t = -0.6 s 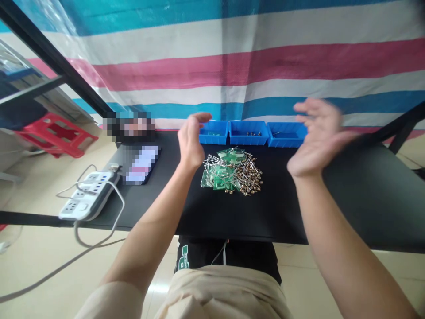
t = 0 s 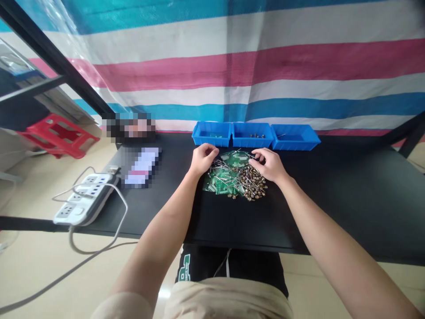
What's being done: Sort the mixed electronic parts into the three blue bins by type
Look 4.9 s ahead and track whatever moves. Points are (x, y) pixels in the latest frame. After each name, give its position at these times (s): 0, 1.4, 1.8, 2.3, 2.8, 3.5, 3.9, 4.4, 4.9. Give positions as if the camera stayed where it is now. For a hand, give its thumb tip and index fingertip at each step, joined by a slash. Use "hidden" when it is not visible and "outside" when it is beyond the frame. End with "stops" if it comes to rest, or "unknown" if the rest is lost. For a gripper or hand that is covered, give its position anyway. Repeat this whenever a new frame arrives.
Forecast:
thin silver metal pin: hidden (254, 163) (244, 161) (260, 148) hidden hidden hidden hidden hidden
left hand: (218, 150)/(216, 153) (234, 160)/(232, 155) (243, 165)/(241, 168) (237, 156)/(235, 157) (221, 155)/(220, 158) (224, 160)/(224, 159) (225, 160)/(225, 159) (229, 160)/(229, 159) (241, 166)/(240, 167)
right hand: (250, 161)/(251, 155) (255, 156)/(257, 154) (245, 161)/(246, 160) (265, 151)/(265, 153) unknown

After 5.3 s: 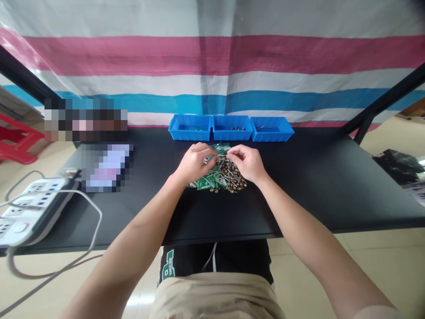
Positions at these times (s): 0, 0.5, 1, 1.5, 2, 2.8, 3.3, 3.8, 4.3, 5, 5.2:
thin silver metal pin: (222, 156) (228, 154) (259, 128) (263, 131) (263, 131) hidden hidden hidden hidden hidden hidden
silver pin with bronze tip: hidden hidden hidden hidden hidden (250, 158) (236, 153) (220, 157) (218, 157) (206, 152) hidden
left hand: (217, 156)/(218, 158) (218, 155)/(219, 154) (212, 154)/(213, 149) (208, 154)/(210, 151) (208, 154)/(210, 152) (206, 152)/(207, 150) (212, 153)/(214, 150) (220, 159)/(219, 159) (219, 157)/(218, 160) (213, 149)/(214, 152) (211, 147)/(212, 146)
right hand: (225, 155)/(227, 155) (231, 152)/(231, 154) (259, 132)/(259, 138) (265, 135)/(265, 139) (266, 131)/(267, 138) (250, 162)/(249, 159) (240, 152)/(238, 154) (221, 160)/(218, 160) (220, 160)/(217, 159) (221, 174)/(212, 149) (222, 170)/(215, 147)

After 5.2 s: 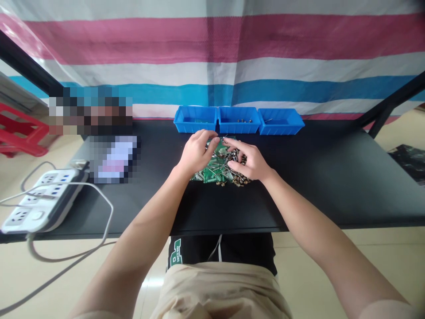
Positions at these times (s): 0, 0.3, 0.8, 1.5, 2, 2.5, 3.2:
silver pin with bronze tip: hidden hidden hidden (254, 160) (253, 158) (253, 155) (228, 151)
left hand: (218, 139)/(219, 139) (222, 144)/(221, 140) (223, 146)/(221, 146) (222, 147)/(219, 145) (221, 146)/(219, 146) (221, 146)/(219, 145) (228, 152)/(230, 150)
right hand: (229, 162)/(222, 139) (241, 140)/(244, 118) (238, 139)/(245, 121) (254, 149)/(261, 146) (254, 165)/(253, 156) (255, 157)/(253, 158) (230, 155)/(224, 153)

